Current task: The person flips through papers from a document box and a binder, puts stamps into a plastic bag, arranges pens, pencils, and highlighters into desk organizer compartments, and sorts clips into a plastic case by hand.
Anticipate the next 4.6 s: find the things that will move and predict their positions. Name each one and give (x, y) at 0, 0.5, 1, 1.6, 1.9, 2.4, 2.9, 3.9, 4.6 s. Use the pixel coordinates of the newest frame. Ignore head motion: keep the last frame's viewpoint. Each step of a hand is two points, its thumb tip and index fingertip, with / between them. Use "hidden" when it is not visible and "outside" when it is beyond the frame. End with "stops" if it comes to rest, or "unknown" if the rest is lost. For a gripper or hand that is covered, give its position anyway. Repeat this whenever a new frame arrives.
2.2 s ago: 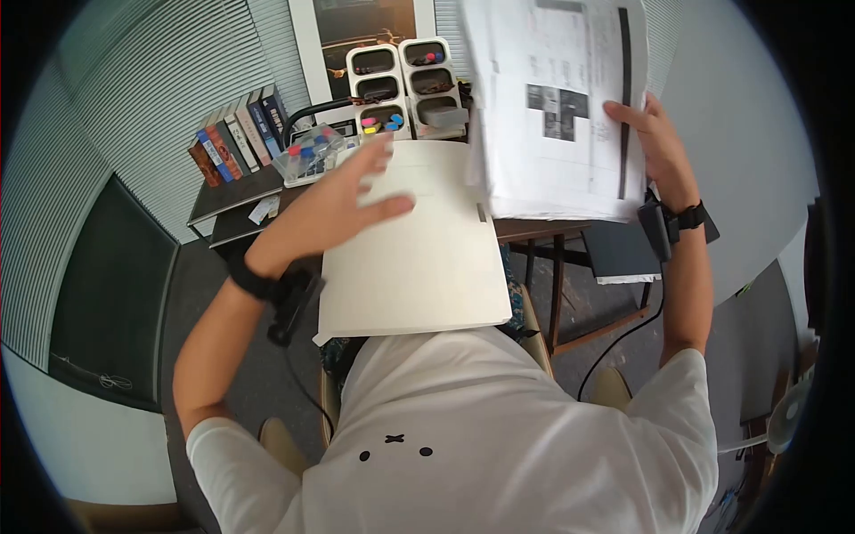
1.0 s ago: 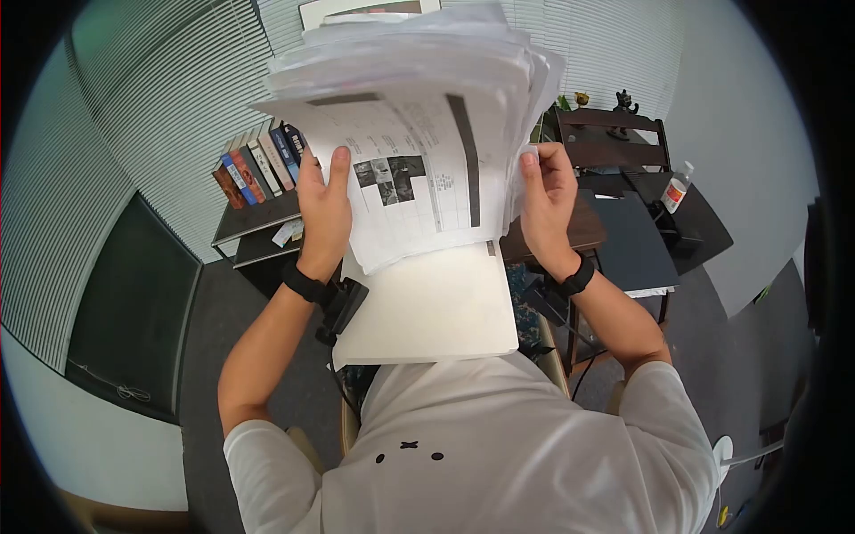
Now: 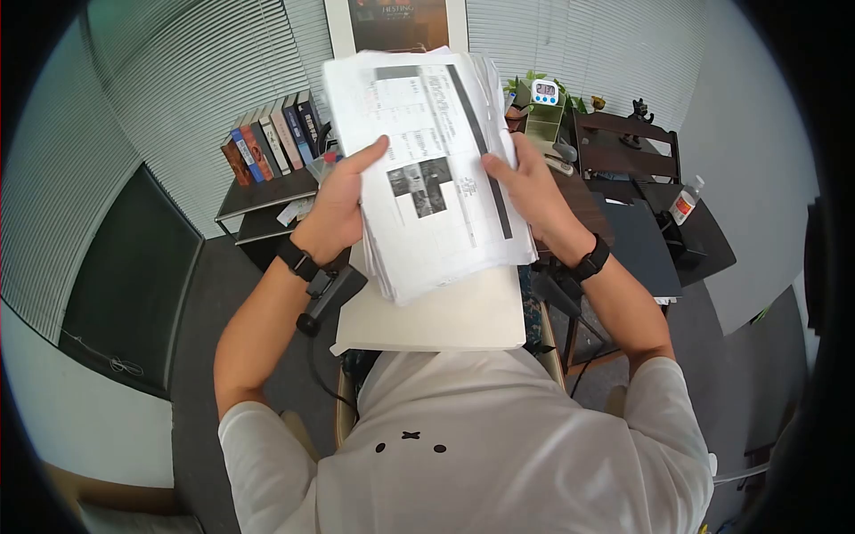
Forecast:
white document box: (434, 314) (434, 314) (434, 314) (434, 314) (434, 314) (434, 314) (434, 314) (434, 314) (426, 241)
stack of printed documents: (427, 174) (432, 143) (409, 160) (408, 229) (402, 236) (405, 242) (392, 186) (452, 135) (541, 184)
text sheet with yellow mark: hidden hidden hidden (477, 174) (461, 121) (405, 229) (396, 190) (454, 139) (544, 184)
left hand: (384, 134)/(403, 132) (365, 132)/(369, 131) (340, 136)/(363, 140) (348, 220)/(361, 218) (352, 224)/(363, 215) (333, 186)/(362, 195) (350, 193)/(345, 169) (372, 126)/(352, 101) (446, 299)/(472, 260)
right hand: (484, 157)/(490, 139) (478, 172)/(485, 139) (492, 118)/(499, 95) (479, 187)/(462, 172) (527, 95)/(522, 67) (484, 207)/(469, 199) (443, 180)/(445, 160) (508, 116)/(503, 111) (579, 181)/(570, 178)

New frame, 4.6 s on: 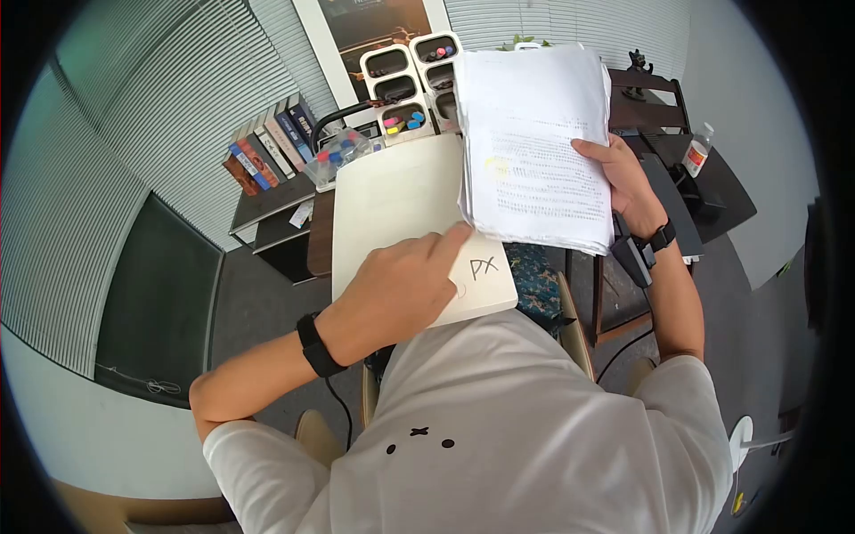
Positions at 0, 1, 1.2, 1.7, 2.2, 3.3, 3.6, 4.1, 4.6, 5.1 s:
white document box: (414, 227) (374, 215) (343, 261) (302, 260) (418, 307) (420, 250) (421, 248) (423, 241) (440, 232) (425, 236)
stack of printed documents: (534, 150) (474, 206) (456, 208) (399, 208) (357, 217) (394, 240) (418, 229) (417, 232) hidden hidden
text sheet with yellow mark: (537, 150) (494, 203) (466, 206) (399, 208) (357, 217) (398, 240) (418, 229) (417, 232) hidden hidden
left hand: (440, 285)/(463, 241) (386, 261)/(400, 240) (285, 263)/(295, 228) (316, 287)/(321, 269) (314, 221)/(316, 206) (371, 259)/(371, 236) (402, 242)/(389, 241) (195, 241)/(206, 241) (431, 275)/(442, 230) (362, 276)/(359, 283)
right hand: (574, 141)/(565, 139) (490, 195)/(477, 188) (489, 193)/(477, 188) (428, 181)/(421, 173) (392, 192)/(389, 194) (481, 221)/(487, 177) (480, 224)/(487, 178) (483, 222)/(489, 175) (505, 197)/(496, 190) (494, 241)/(501, 217)

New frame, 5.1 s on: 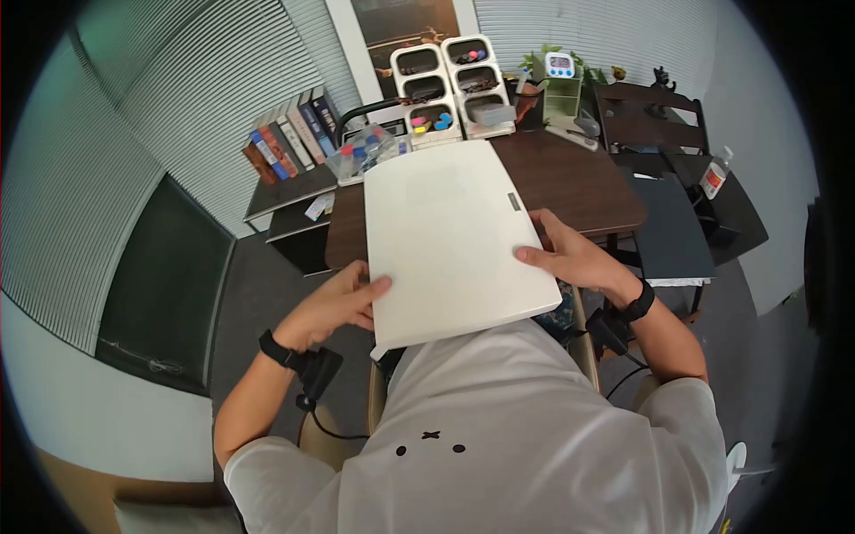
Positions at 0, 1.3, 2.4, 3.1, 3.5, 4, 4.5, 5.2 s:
white document box: (452, 240) (573, 198) (645, 177) (667, 215) stops
dark gray clip binder: (671, 227) (660, 232) (705, 171) (594, 228) (477, 256) (447, 236) (441, 223) (382, 261)
stack of technical drawings: hidden hidden hidden hidden hidden (499, 309) (483, 291) (443, 250)
left hand: (383, 274)/(378, 281) (532, 208)/(524, 192) (678, 208)/(675, 207) (475, 163)/(490, 168) (489, 336)/(502, 251) (460, 322)/(475, 261) (425, 307)/(437, 235) (218, 301)/(223, 280)
right hand: (517, 250)/(523, 226) (703, 270)/(704, 264) (785, 236)/(778, 225) (704, 247)/(693, 227) (569, 286)/(551, 269) (543, 261)/(528, 268) (524, 271)/(517, 280) (532, 251)/(531, 225)

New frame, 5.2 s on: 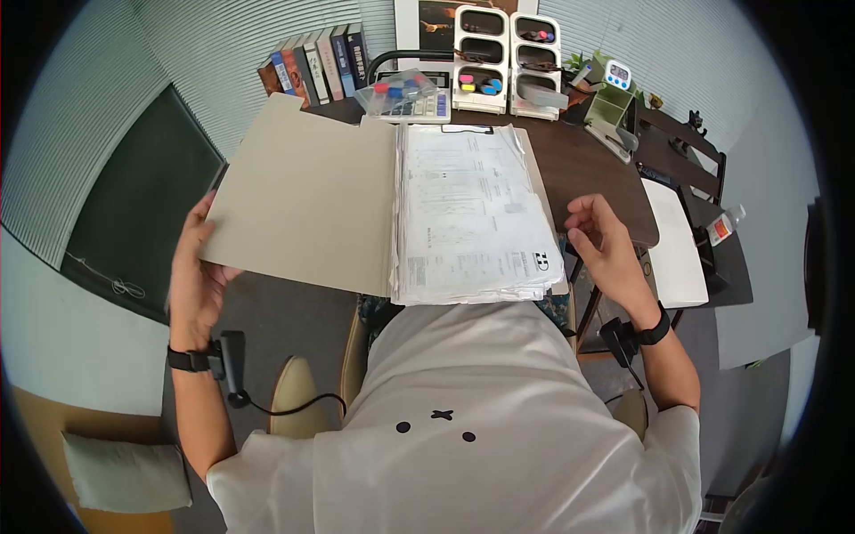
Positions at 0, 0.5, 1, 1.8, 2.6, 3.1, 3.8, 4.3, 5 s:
dark gray clip binder: (394, 211) (417, 210) (450, 218) stops
stack of technical drawings: (474, 214) (500, 214) (516, 215) (520, 190) (498, 165) (521, 197) (487, 197) (490, 194) (502, 200)
left hand: (208, 217)/(217, 195) (260, 255)/(281, 215) (419, 272)/(459, 212) (501, 251)/(500, 208) (493, 127)/(497, 150) (520, 206)/(510, 206) (487, 205)/(495, 196) (500, 195)/(500, 183) (485, 140)/(492, 162)
right hand: (565, 239)/(570, 214) (543, 223)/(544, 195) (577, 220)/(571, 195) (570, 197)/(555, 192) (562, 206)/(555, 199) (596, 176)/(581, 175) (546, 177)/(561, 148) (550, 175)/(563, 142) (564, 192)/(554, 173)

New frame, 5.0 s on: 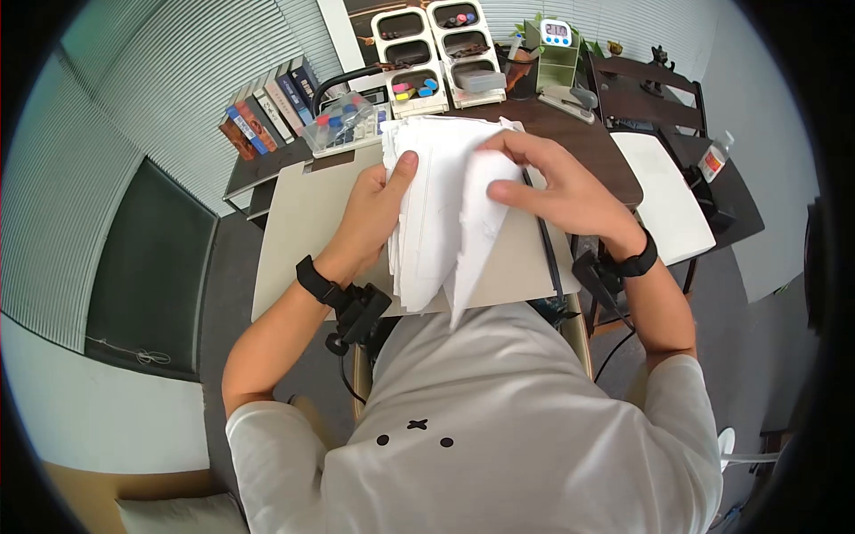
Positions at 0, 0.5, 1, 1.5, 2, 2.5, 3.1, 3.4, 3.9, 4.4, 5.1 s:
dark gray clip binder: (394, 234) (394, 234) (394, 234) (394, 234) (394, 234) (394, 234) (394, 234) (394, 234) (394, 234) (394, 234) (500, 217)
stack of technical drawings: (448, 207) (461, 215) (459, 222) (466, 220) (474, 223) (480, 224) (491, 225) (486, 227) (478, 219) (478, 219) (389, 216)
left hand: (409, 154)/(430, 171) (408, 143)/(429, 165) (408, 135)/(423, 156) (408, 124)/(423, 146) (444, 142)/(448, 156) (448, 161)/(456, 169) (426, 218)/(420, 189) (397, 181)/(398, 185) (437, 193)/(434, 182) (429, 192)/(404, 170) (334, 188)/(322, 143)
right hand: (497, 185)/(487, 166) (500, 165)/(487, 112) (492, 149)/(485, 120) (526, 166)/(500, 146) (482, 164)/(489, 133) (512, 161)/(523, 155) (544, 192)/(555, 183) (538, 205)/(541, 176) (525, 216)/(520, 170) (481, 137)/(481, 126) (481, 136)/(486, 128)

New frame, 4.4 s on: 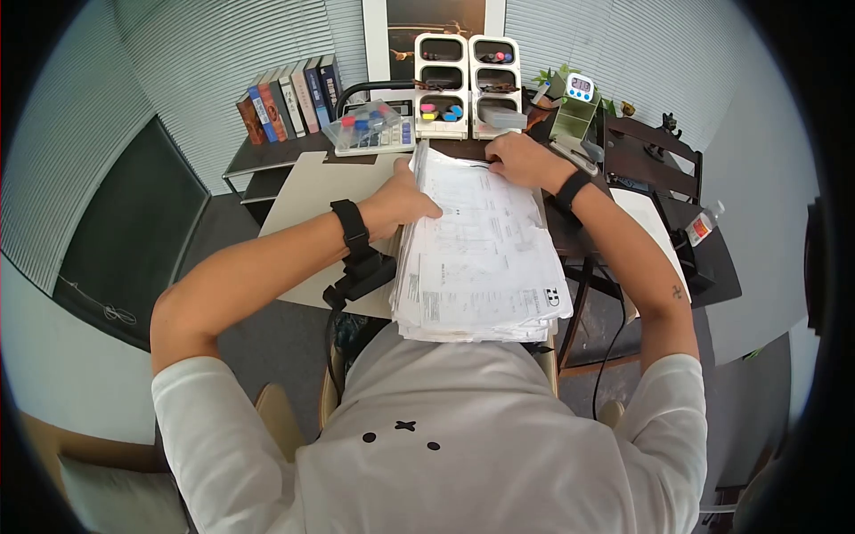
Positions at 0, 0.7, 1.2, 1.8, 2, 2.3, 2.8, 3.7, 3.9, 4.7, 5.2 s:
dark gray clip binder: (385, 247) (497, 246) (401, 243) stops
stack of technical drawings: (478, 243) (403, 222) (453, 117) (455, 114) (419, 86) (409, 91) (440, 144) (507, 251) (475, 247) (468, 267) (472, 266)
left hand: (439, 209)/(418, 184) (360, 184)/(354, 140) (401, 106)/(391, 86) (420, 109)/(415, 93) (383, 89)/(390, 77) (372, 90)/(387, 81) (361, 133)/(345, 104) (397, 172)/(398, 164) (476, 193)/(478, 187) (441, 149)/(450, 125) (471, 168)/(476, 159)
right hand: (494, 169)/(495, 160) (494, 169)/(499, 161) (498, 147)/(503, 123) (501, 162)/(499, 134) (519, 155)/(505, 129) (491, 146)/(482, 122) (520, 163)/(524, 137) (571, 221)/(557, 191) (536, 208)/(517, 178) (518, 248)/(519, 184) (518, 242)/(512, 216)

